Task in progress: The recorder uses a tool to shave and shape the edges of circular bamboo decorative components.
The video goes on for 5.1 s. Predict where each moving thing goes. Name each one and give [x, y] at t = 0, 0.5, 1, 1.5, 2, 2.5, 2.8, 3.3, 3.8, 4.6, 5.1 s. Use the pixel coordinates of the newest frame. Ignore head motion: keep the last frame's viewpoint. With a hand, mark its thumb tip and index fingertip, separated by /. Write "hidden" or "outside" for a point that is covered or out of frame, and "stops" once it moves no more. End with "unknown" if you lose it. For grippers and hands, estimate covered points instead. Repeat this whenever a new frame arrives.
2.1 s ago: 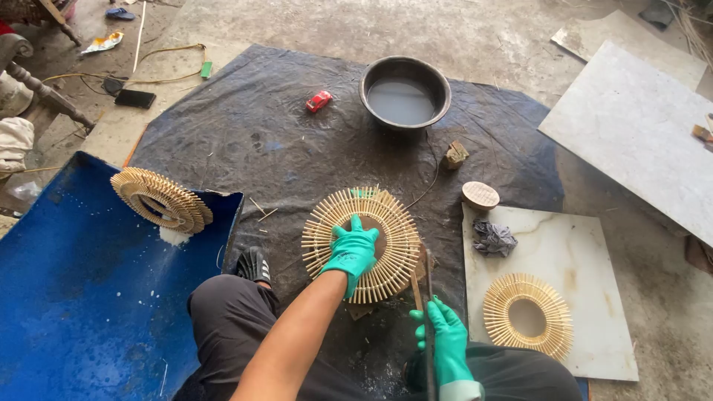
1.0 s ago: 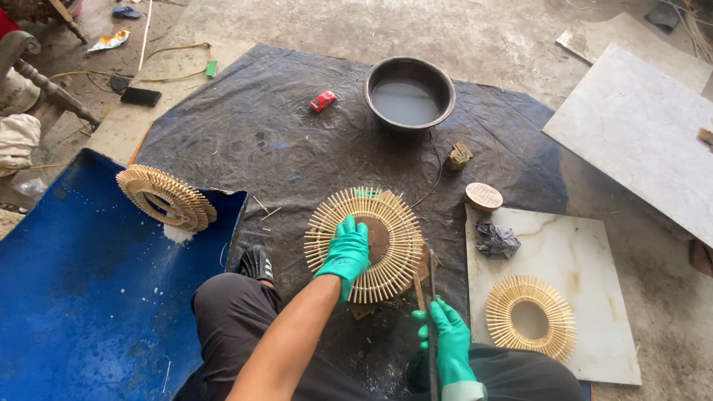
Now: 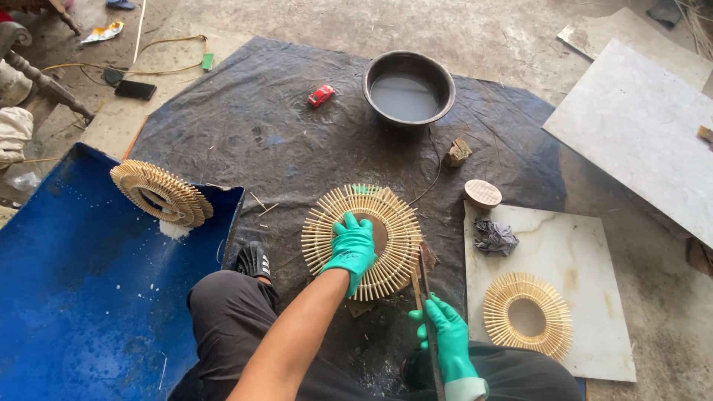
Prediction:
left hand: [374, 257]/[364, 222] [370, 258]/[371, 224] [372, 257]/[372, 223] [360, 255]/[374, 226] [365, 260]/[378, 226] [366, 261]/[377, 228] [366, 261]/[377, 228] [364, 262]/[377, 229] [372, 262]/[365, 216] [372, 258]/[359, 216] [379, 251]/[356, 216]

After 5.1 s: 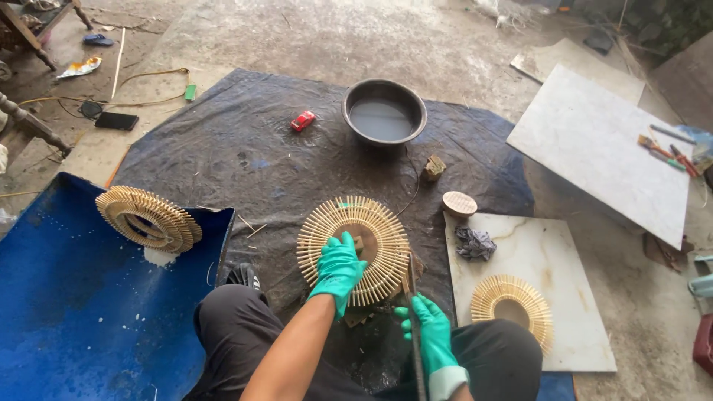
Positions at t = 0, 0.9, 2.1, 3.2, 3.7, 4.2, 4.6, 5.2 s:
round spoked bamboo ring: [353, 251] [362, 247] [516, 321] stops
round spoked bamboo ring: [141, 218] [141, 218] hidden [125, 208] [92, 318] [307, 233] [385, 280] [380, 268]
long dark metal knife: [414, 323] [439, 213] [463, 191] [413, 175] [413, 175] [432, 248] [449, 310] [454, 300]
left hand: [365, 264]/[342, 232] [317, 263]/[316, 257] [467, 289]/[452, 286] [154, 207]/[140, 213] [63, 357]/[67, 349] [225, 273]/[230, 261] [321, 292]/[324, 282] [332, 291]/[333, 277]
right hand: [415, 300]/[411, 296] [412, 220]/[419, 204] [485, 213]/[487, 193] unknown

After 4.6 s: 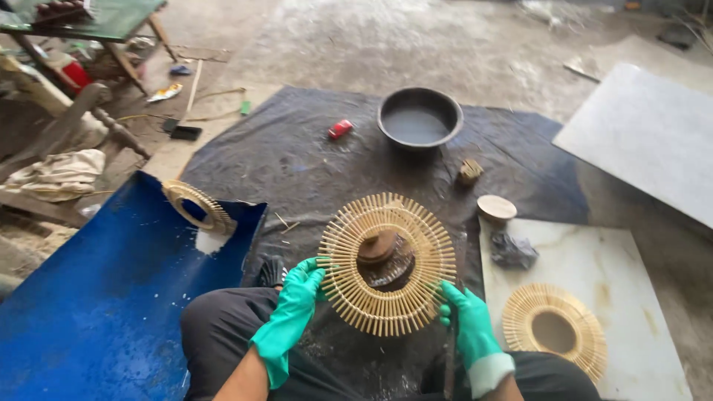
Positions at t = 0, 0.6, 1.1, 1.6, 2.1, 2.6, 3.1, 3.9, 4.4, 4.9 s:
round spoked bamboo ring: [387, 264] [374, 246] [383, 238] [380, 240] [389, 248] [386, 245] [377, 233] [383, 240] [383, 236] [389, 241]
long dark metal knife: [457, 301] [457, 285] [447, 255] [437, 237] [450, 267] [433, 201] stops
left hand: [323, 271]/[327, 263] [322, 263]/[326, 252] [362, 295]/[371, 271] [343, 252]/[334, 246] [348, 252]/[341, 253] [345, 251]/[341, 250] [373, 223]/[365, 222] [377, 229]/[374, 227] [384, 221]/[376, 221] [373, 227]/[373, 226]
right hand: [449, 286]/[447, 288] [448, 270]/[442, 272] [435, 251]/[438, 259] [428, 246]/[434, 250] [448, 267]/[457, 266] [420, 237]/[431, 242] [403, 214]/[419, 215] [385, 225]/[400, 230] [388, 222]/[396, 227] [400, 220]/[410, 223]

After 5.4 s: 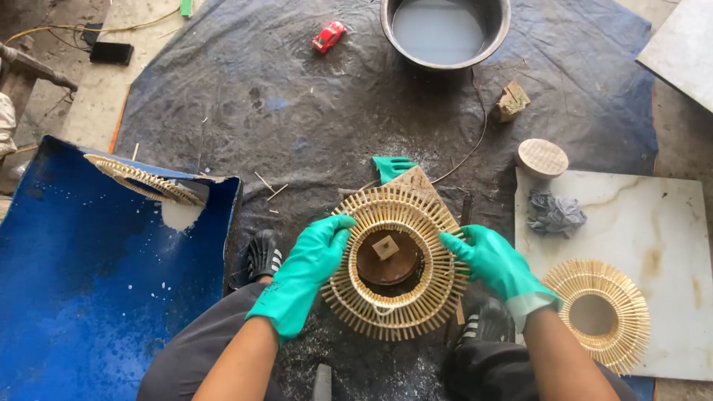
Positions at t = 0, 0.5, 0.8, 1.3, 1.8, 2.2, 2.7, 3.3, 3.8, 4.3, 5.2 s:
round spoked bamboo ring: [392, 262] [392, 268] [389, 240] [384, 252] [382, 262] [384, 263] [383, 263] [379, 270] [379, 268] [365, 293] [331, 281]
left hand: [347, 234]/[352, 224] [354, 247]/[374, 220] [360, 249]/[375, 227] [349, 247]/[359, 230] [339, 244]/[344, 227] [341, 245]/[350, 232] [342, 254]/[343, 232] [398, 301]/[402, 243] [396, 301]/[403, 244] [368, 351]/[383, 318] unknown
right hand: [441, 237]/[451, 242] [415, 240]/[433, 246] [415, 239]/[428, 242] [436, 225]/[452, 222] [426, 245]/[440, 241] [430, 239]/[438, 236] [426, 245]/[444, 239] [425, 252]/[445, 245] [425, 262]/[437, 255] [438, 257]/[428, 265] unknown

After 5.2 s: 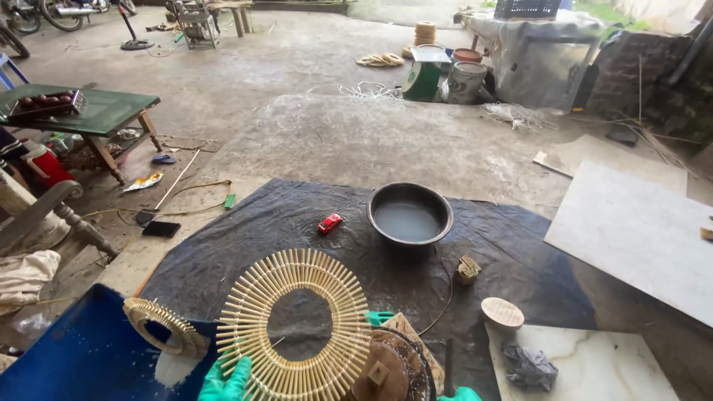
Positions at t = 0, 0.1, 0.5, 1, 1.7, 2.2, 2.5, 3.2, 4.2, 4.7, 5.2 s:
round spoked bamboo ring: [348, 392] [345, 390] [333, 384] outside outside outside outside outside outside stops

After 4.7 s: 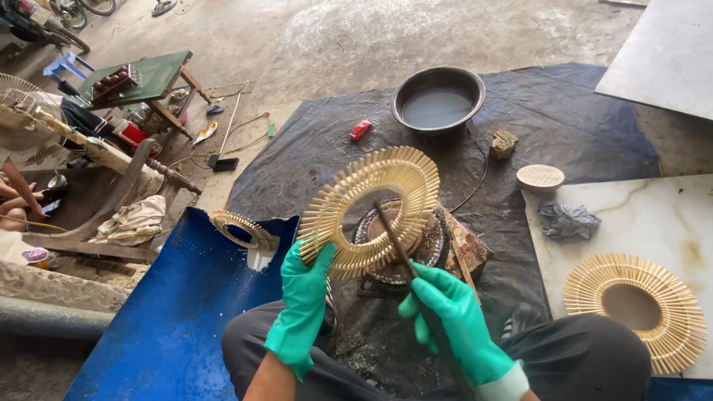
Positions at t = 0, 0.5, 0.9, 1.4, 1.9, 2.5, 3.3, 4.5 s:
round spoked bamboo ring: [369, 212] [374, 213] [382, 215] [372, 218] [375, 225] [370, 222] [380, 221] [374, 216]
long dark metal knife: [414, 278] [412, 286] [407, 291] [397, 288] [410, 292] [411, 292] [413, 288] [413, 276]
right hand: [416, 287]/[404, 273] [413, 292]/[399, 277] [412, 287]/[399, 278] [404, 298]/[392, 283] [413, 287]/[397, 278] [409, 294]/[397, 281] [420, 284]/[404, 276] [414, 288]/[403, 276]

